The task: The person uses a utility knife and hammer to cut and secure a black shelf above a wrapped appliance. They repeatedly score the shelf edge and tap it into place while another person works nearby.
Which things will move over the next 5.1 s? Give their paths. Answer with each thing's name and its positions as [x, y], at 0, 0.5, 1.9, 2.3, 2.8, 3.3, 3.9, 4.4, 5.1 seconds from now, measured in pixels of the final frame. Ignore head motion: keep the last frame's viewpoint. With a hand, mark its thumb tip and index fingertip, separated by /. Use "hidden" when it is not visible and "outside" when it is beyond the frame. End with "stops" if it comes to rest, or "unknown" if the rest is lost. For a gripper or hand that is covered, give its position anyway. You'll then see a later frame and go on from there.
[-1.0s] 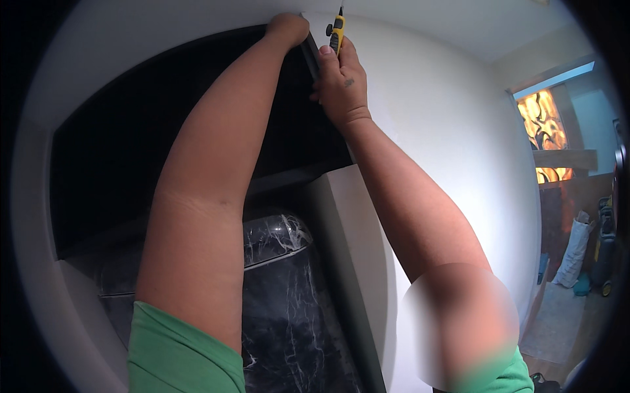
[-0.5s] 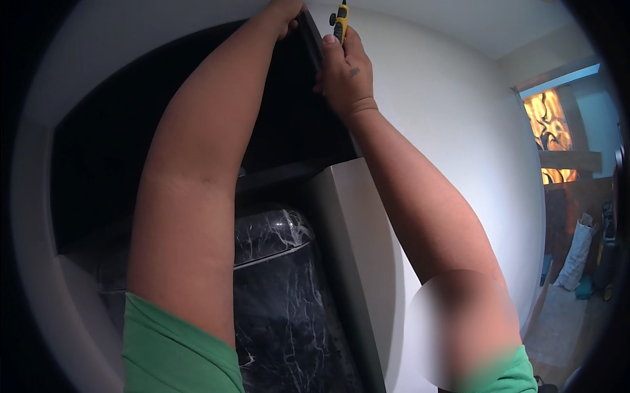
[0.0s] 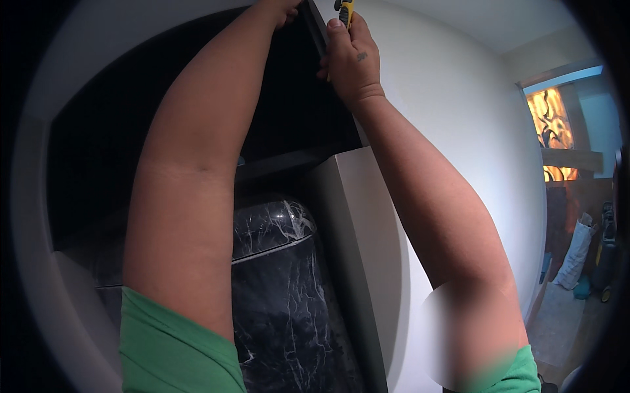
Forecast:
yellow and black utility knife: [345, 12] [341, 10] [322, 8] [322, 22] [297, 25] [303, 27] [311, 22] [310, 23] [305, 23]
left hand: outside/[297, 3] outside/[295, 3] outside [178, 132]/[164, 138] [140, 170]/[146, 169] [142, 172]/[147, 168] [140, 171]/[147, 171] stops
right hand: [330, 22]/[329, 21] [327, 24]/[329, 24] [321, 24]/[327, 22] [308, 37]/[328, 29] [286, 36]/[307, 34] [296, 38]/[313, 40] [305, 32]/[322, 25] [301, 31]/[319, 29] [296, 31]/[315, 31]

